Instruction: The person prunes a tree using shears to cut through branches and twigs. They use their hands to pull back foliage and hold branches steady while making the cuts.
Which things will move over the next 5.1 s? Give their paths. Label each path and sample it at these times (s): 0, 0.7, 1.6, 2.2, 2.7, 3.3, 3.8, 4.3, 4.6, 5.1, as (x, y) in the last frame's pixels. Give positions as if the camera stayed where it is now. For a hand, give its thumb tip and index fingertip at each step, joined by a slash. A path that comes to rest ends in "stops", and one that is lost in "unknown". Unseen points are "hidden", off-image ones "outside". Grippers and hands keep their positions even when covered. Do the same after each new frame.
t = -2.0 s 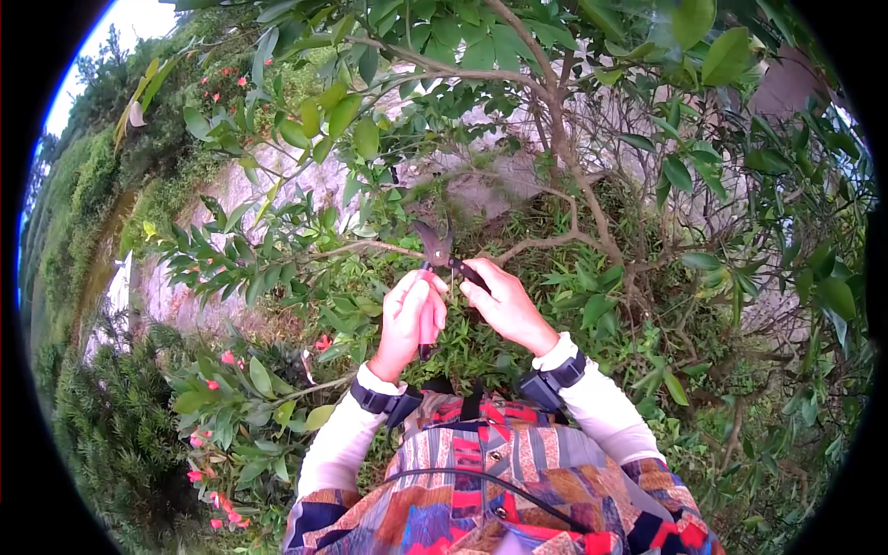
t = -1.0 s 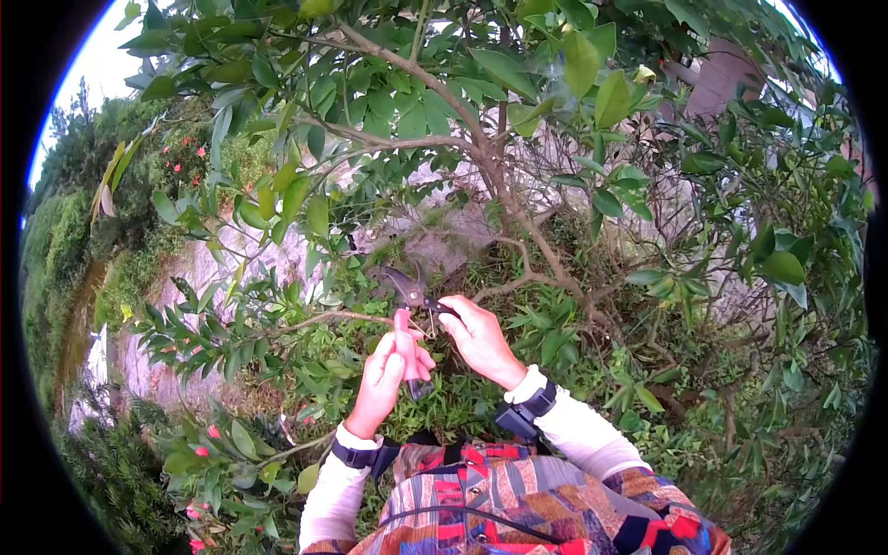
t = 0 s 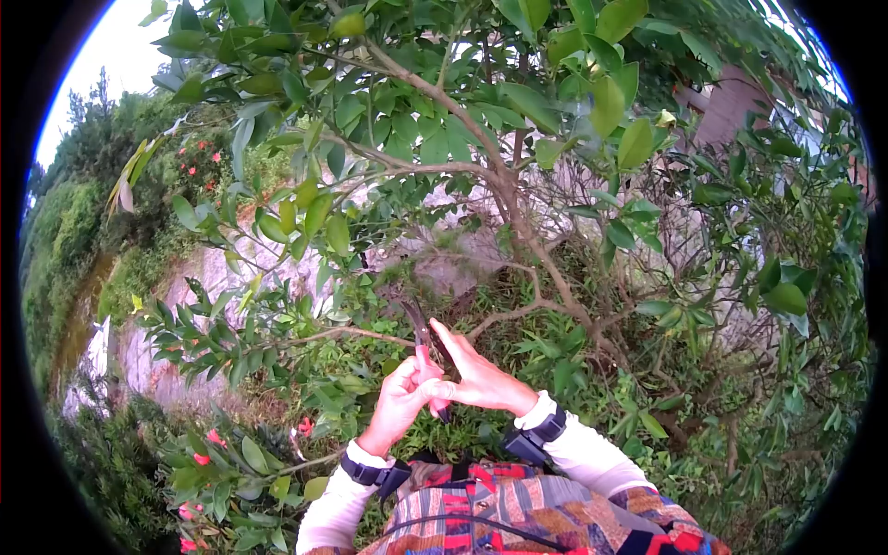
red and black pruning shears: (425, 350) (507, 269) (511, 211) (503, 203) (508, 205) (506, 201) (508, 206) (508, 203) (510, 205) (512, 210)
left hand: (436, 375)/(437, 366) (409, 358)/(413, 351) unknown
right hand: (428, 388)/(440, 314) (501, 307)/(513, 259) (497, 239)/(533, 203) (487, 227)/(520, 197) (496, 225)/(526, 196) (495, 223)/(525, 200) (503, 225)/(522, 200) (499, 222)/(519, 203) (501, 227)/(529, 194) (505, 228)/(531, 219)

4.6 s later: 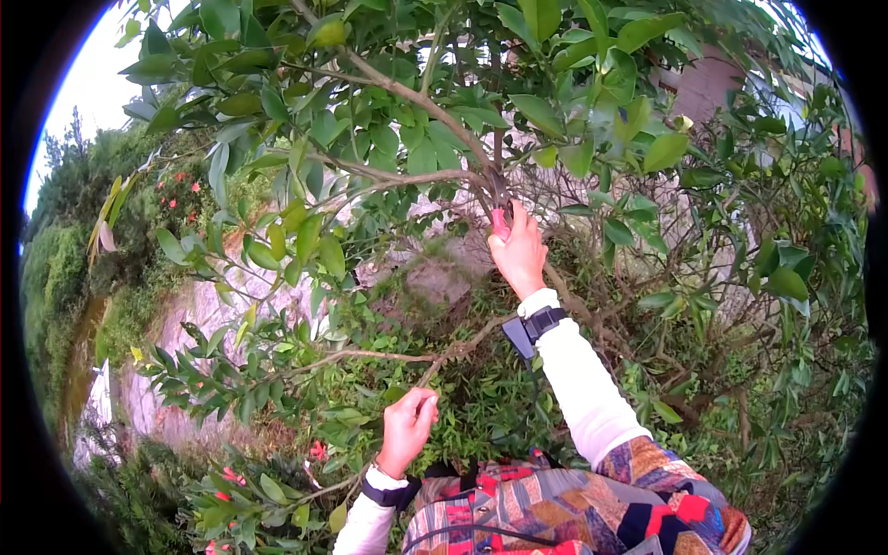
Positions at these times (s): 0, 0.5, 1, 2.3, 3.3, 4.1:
red and black pruning shears: (501, 211) (503, 216) (496, 217) (519, 218) (655, 246) (513, 224)
leafy shoot with light green leaves: (608, 108) (608, 108) (608, 108) (629, 231) (686, 328) (651, 313)
right hand: (494, 234)/(518, 198) (498, 235)/(522, 223) (487, 236)/(511, 223) (498, 234)/(503, 233) (650, 222)/(637, 220) (507, 241)/(524, 242)

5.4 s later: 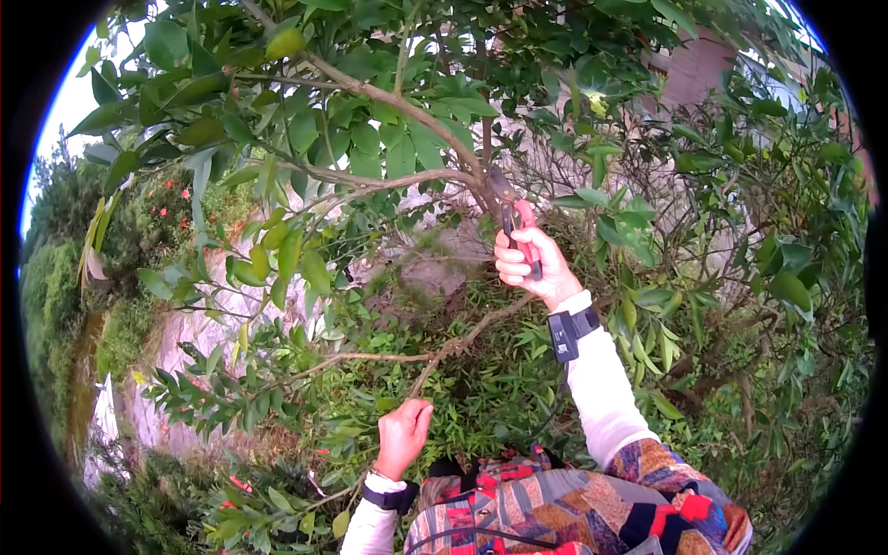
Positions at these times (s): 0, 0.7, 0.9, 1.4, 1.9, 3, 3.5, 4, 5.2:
red and black pruning shears: (516, 211) (509, 218) (507, 217) (516, 216) (540, 232) (512, 231) (517, 231) (531, 214) (535, 188)
right hand: (518, 228)/(510, 242) (510, 237)/(524, 237) (502, 235)/(513, 245) (512, 233)/(522, 243) (528, 228)/(529, 242) (506, 241)/(527, 247) (507, 239)/(511, 248) (532, 218)/(519, 227) (526, 194)/(520, 205)

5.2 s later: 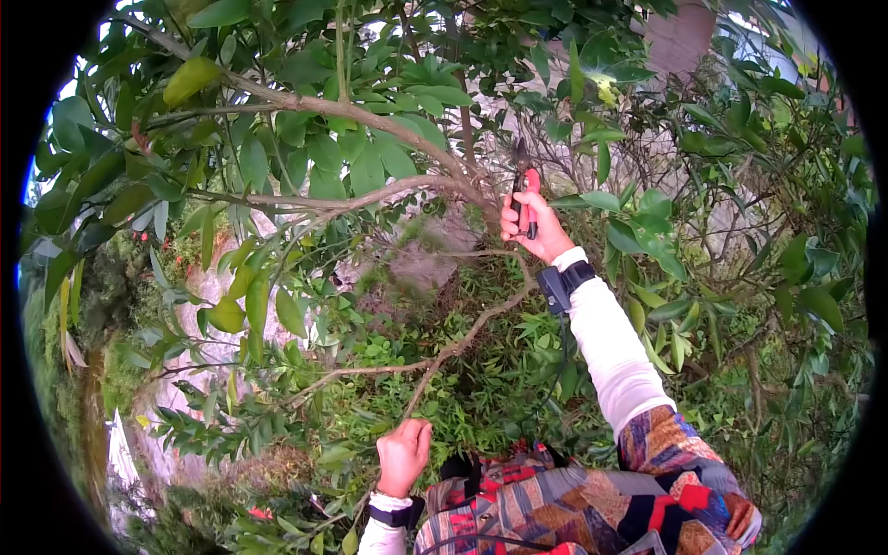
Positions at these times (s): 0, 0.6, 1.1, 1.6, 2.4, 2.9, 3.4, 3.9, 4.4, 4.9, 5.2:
red and black pruning shears: (527, 182) (504, 201) (501, 195) (500, 195) (503, 195) (531, 201) (500, 254) (455, 235) (459, 225) stops
right hand: (518, 190)/(511, 203) (507, 193)/(487, 211) (509, 190)/(483, 208) (509, 185)/(484, 202) (505, 188)/(496, 205) (528, 191)/(515, 202) (490, 253)/(489, 272) (438, 222)/(439, 246) (447, 208)/(446, 232) (450, 222)/(452, 233) (448, 232)/(452, 237)

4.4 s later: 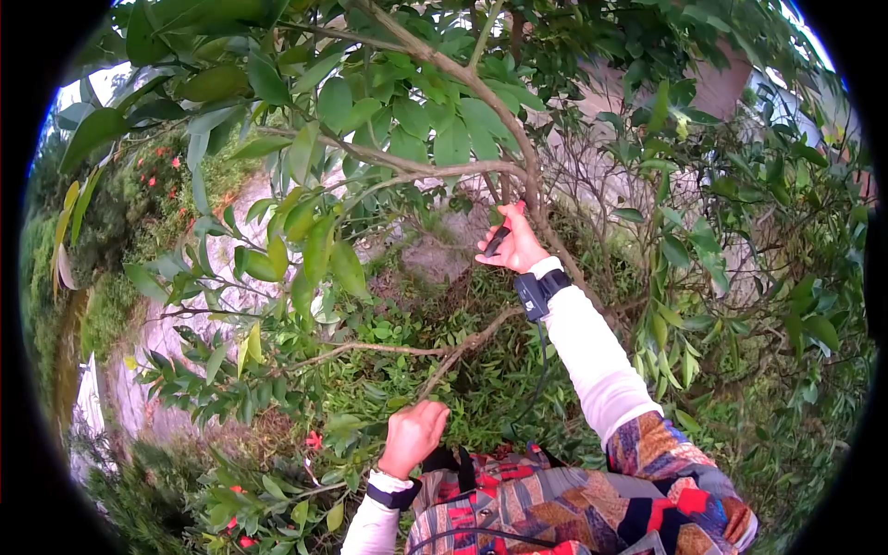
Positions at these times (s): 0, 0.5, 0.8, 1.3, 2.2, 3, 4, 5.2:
red and black pruning shears: (509, 219) (514, 220) (512, 221) (502, 217) (511, 222) (510, 223) (490, 227) (423, 356)
left hand: (448, 408)/(441, 408) (449, 409)/(444, 408) (452, 411)/(447, 411) (450, 414)/(446, 414) (453, 417)/(450, 417) (460, 421)/(454, 423) (459, 422)/(452, 425) (436, 404)/(441, 402)
right hand: (502, 201)/(495, 224) (499, 216)/(498, 226) (494, 224)/(496, 231) (485, 206)/(485, 213) (497, 222)/(496, 233) (493, 237)/(500, 235) (481, 244)/(475, 229) (452, 375)/(425, 364)

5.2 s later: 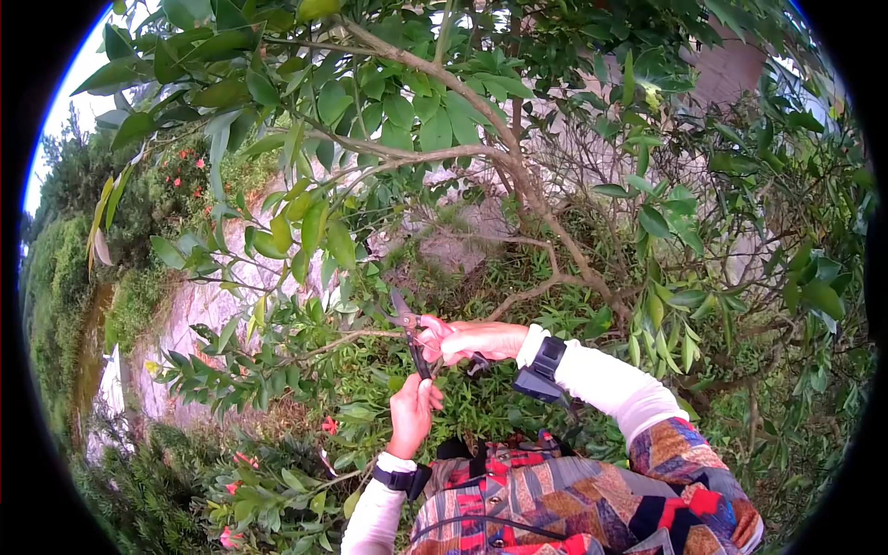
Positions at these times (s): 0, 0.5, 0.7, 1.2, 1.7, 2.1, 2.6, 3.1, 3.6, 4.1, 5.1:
red and black pruning shears: (416, 329) (415, 335) (423, 334) (475, 207) (480, 194) (471, 219) (483, 184) (484, 223) (522, 240) (530, 240) (520, 211)
left hand: (428, 376)/(434, 375) (424, 376)/(430, 371) (425, 375)/(432, 368) (445, 384)/(444, 377) (438, 384)/(439, 379) (438, 387)/(437, 384) (439, 388)/(438, 384) (440, 391)/(440, 387) (446, 394)/(444, 393) (436, 393)/(435, 390) (428, 390)/(426, 386)
right hand: (439, 344)/(419, 337) (417, 360)/(402, 371) (427, 350)/(408, 337) (467, 209)/(456, 214) (468, 192)/(466, 200) (460, 222)/(459, 232) (470, 183)/(468, 194) (473, 234)/(480, 239) (522, 257)/(532, 261) (536, 255)/(547, 258) (505, 217)/(508, 226)

